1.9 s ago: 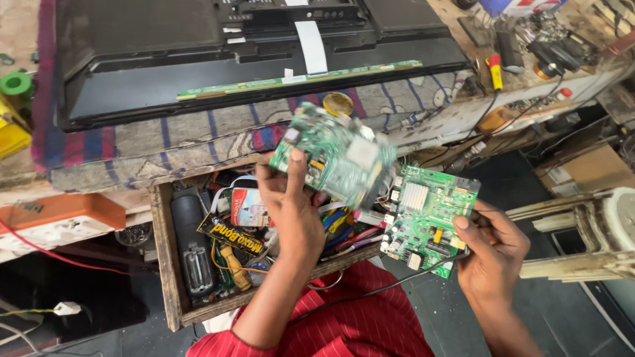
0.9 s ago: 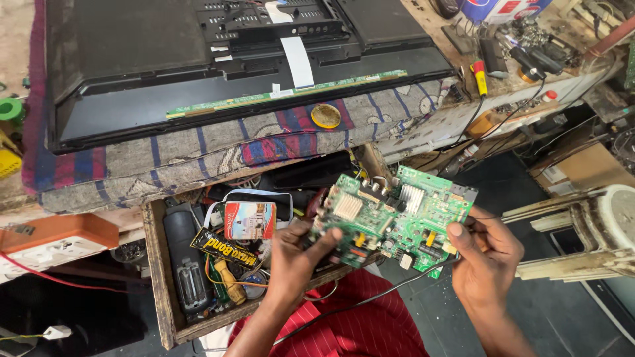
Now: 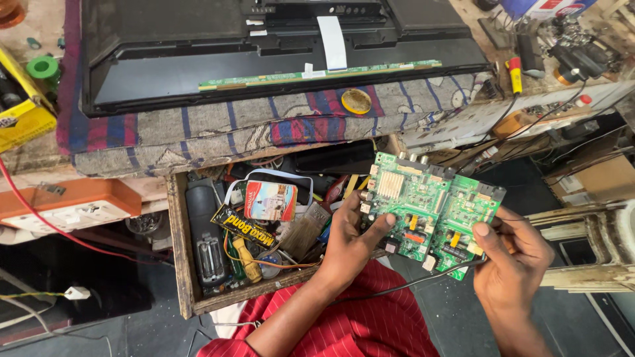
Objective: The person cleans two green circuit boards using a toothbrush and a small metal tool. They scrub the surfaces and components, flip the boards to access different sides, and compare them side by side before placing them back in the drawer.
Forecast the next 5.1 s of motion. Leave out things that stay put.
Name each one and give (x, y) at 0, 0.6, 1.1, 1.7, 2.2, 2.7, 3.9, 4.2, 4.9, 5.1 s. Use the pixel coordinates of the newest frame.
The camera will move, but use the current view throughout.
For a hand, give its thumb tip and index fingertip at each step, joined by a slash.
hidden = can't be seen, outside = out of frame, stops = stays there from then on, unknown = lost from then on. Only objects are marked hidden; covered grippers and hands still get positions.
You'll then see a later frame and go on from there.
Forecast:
dark green circuit board with orange capacitor: (407, 205) (408, 190) (397, 188) (385, 185) (386, 188) (391, 190) (384, 185) stops
bright green circuit board with black cord: (461, 224) hidden hidden (437, 199) (433, 203) (438, 206) (449, 200) stops
left hand: (391, 216)/(386, 200) (376, 203)/(371, 183) unknown

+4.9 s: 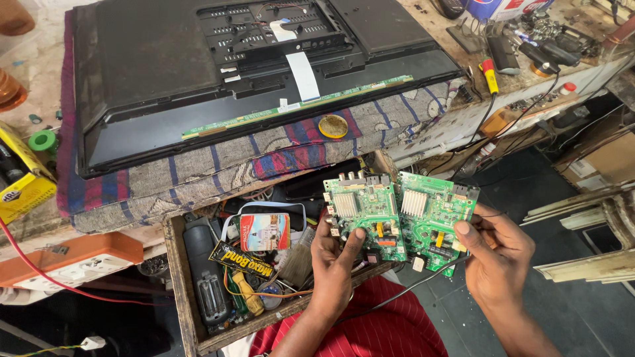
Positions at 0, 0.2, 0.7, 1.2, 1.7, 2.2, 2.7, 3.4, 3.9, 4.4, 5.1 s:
bright green circuit board with black cord: (436, 223) (435, 223) (438, 216) (440, 217) (442, 217) (442, 217) (443, 212) (441, 210) (442, 210) stops
right hand: (462, 228)/(467, 201) (460, 227)/(466, 201) (461, 222)/(465, 203) (462, 223)/(465, 203) (467, 224)/(470, 202) (468, 222)/(474, 196) (466, 218)/(469, 196) (464, 215)/(467, 195) (464, 217)/(467, 196) stops

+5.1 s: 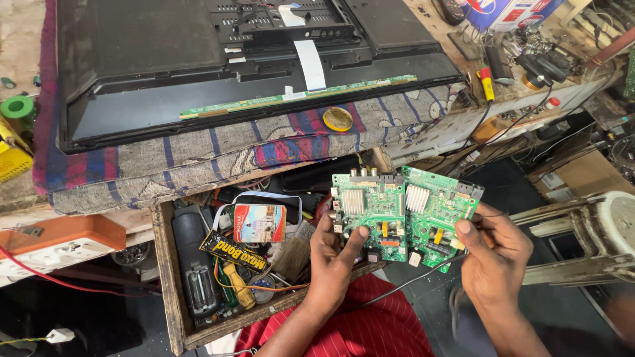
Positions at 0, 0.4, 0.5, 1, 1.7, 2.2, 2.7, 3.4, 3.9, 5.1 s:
dark green circuit board with orange capacitor: (369, 215) (371, 218) (371, 218) (353, 229) (249, 246) (250, 252) stops
bright green circuit board with black cord: (440, 218) (442, 220) (441, 220) (441, 228) (363, 271) (341, 258) (349, 258) (352, 260) (347, 250) (340, 252)
left hand: (364, 229)/(357, 212) (365, 231)/(358, 212) (364, 231)/(358, 212) (341, 242)/(332, 224) (249, 247)/(224, 218) (335, 248)/(326, 231) (344, 245)/(336, 230) (348, 245)/(343, 232) (337, 241)/(339, 223) (327, 248)/(332, 223)
right hand: (462, 225)/(469, 200) (465, 226)/(469, 200) (465, 226)/(470, 201) (469, 237)/(474, 217) (395, 270)/(389, 258) (503, 195)/(501, 198) (517, 127)/(516, 127) (529, 121)/(529, 122) (515, 203)/(515, 205) outside

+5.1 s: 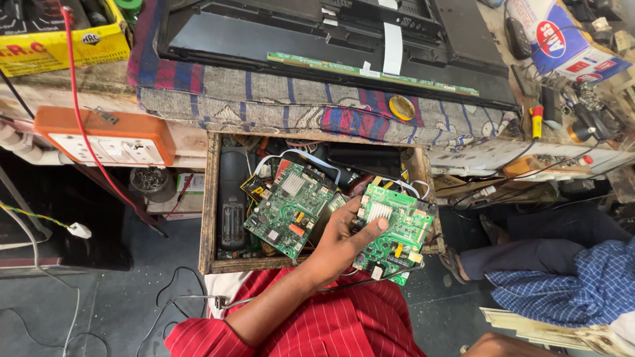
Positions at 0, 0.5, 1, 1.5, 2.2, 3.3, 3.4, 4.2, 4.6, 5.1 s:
small metal tool: hidden (439, 248) (433, 224) (434, 214) (429, 219) hidden hidden hidden hidden hidden
right hand: outside (455, 254)/(455, 234) (429, 229)/(431, 219) (426, 221)/(428, 209) (424, 224)/(425, 218) (423, 219)/(424, 213) stops

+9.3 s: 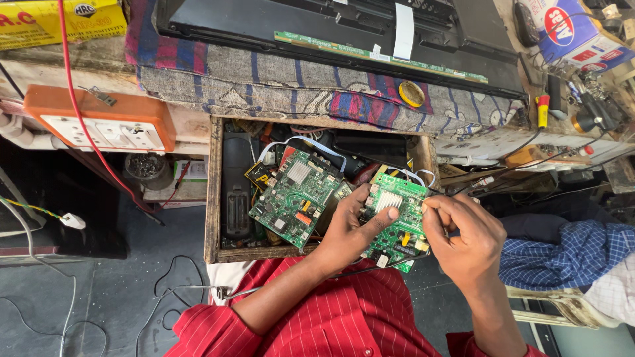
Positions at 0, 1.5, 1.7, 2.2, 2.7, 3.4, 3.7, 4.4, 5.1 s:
small metal tool: hidden (434, 211) (432, 211) (442, 232) (444, 233) stops

